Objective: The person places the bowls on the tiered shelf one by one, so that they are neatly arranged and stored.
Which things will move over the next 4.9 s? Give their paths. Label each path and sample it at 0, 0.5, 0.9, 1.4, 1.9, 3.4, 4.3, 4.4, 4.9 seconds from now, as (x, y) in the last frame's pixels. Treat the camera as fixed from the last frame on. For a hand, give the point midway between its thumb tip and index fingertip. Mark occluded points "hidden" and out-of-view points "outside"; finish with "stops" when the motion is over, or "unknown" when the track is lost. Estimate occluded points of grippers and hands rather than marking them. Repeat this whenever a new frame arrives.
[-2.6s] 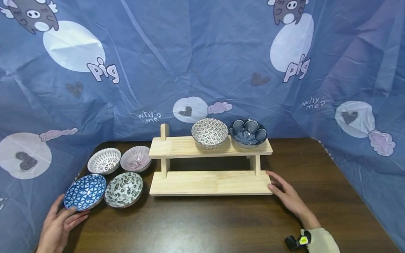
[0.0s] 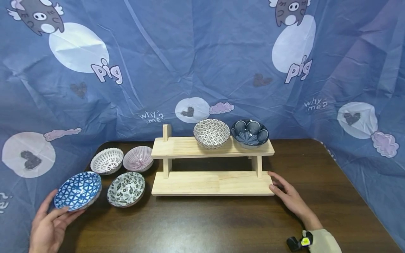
blue triangle-patterned bowl: (78, 192) (83, 186) (89, 178) (100, 170) (111, 161) (156, 141) (169, 138) stops
left hand: (67, 195) (71, 187) (78, 179) (88, 170) (99, 161) (142, 140) (156, 137) stops

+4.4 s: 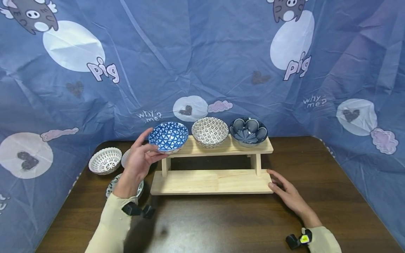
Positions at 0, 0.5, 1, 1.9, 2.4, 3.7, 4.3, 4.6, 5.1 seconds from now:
left hand: (154, 137) (156, 137) (156, 136) (154, 136) (133, 142) (91, 183) (106, 188) (112, 189) (115, 187)

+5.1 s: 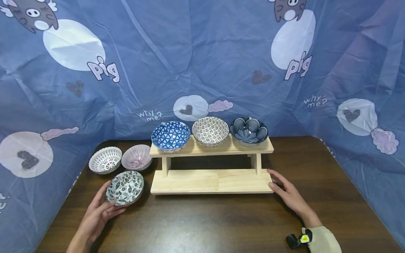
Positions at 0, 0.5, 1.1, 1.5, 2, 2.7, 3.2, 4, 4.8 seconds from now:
green floral bowl: (125, 188) (125, 188) (121, 187) (123, 185) (132, 184) (153, 180) (174, 178) (203, 179) (222, 175)
left hand: (115, 187) (115, 188) (111, 187) (112, 185) (119, 183) (139, 177) (159, 174) (187, 173) (206, 170)

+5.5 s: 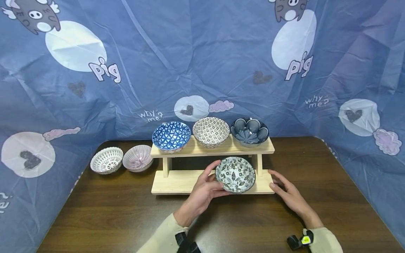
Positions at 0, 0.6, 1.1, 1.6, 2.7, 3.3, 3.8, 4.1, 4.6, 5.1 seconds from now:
green floral bowl: (235, 175) (243, 175) stops
left hand: (219, 171) (226, 171) (229, 169) (229, 169) (215, 169) (192, 173) (171, 174) (153, 174) (118, 175) (103, 175)

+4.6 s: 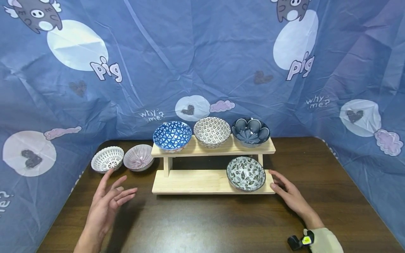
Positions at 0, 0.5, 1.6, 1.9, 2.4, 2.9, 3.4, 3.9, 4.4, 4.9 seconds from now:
white bowl with radial dashes: (108, 160) (108, 160) (108, 160) (108, 160) (108, 160) (108, 159) (108, 160) (104, 162) (100, 164) (100, 165)
left hand: (119, 174) (104, 175) (97, 165) (99, 164) (100, 161) (101, 160) (101, 161) (97, 163) (93, 165) (91, 166)

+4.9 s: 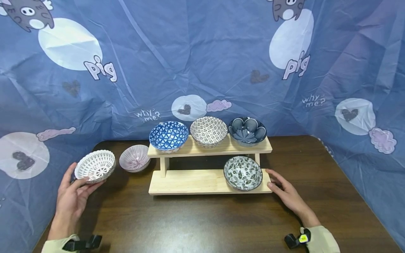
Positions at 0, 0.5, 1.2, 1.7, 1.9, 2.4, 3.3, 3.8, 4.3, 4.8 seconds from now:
white bowl with radial dashes: (95, 167) (103, 169) (125, 173) (143, 175) (153, 177) (177, 180) (198, 177) (202, 175) stops
left hand: (86, 167) (93, 169) (113, 172) (131, 172) (140, 173) (164, 174) (185, 173) (189, 172) stops

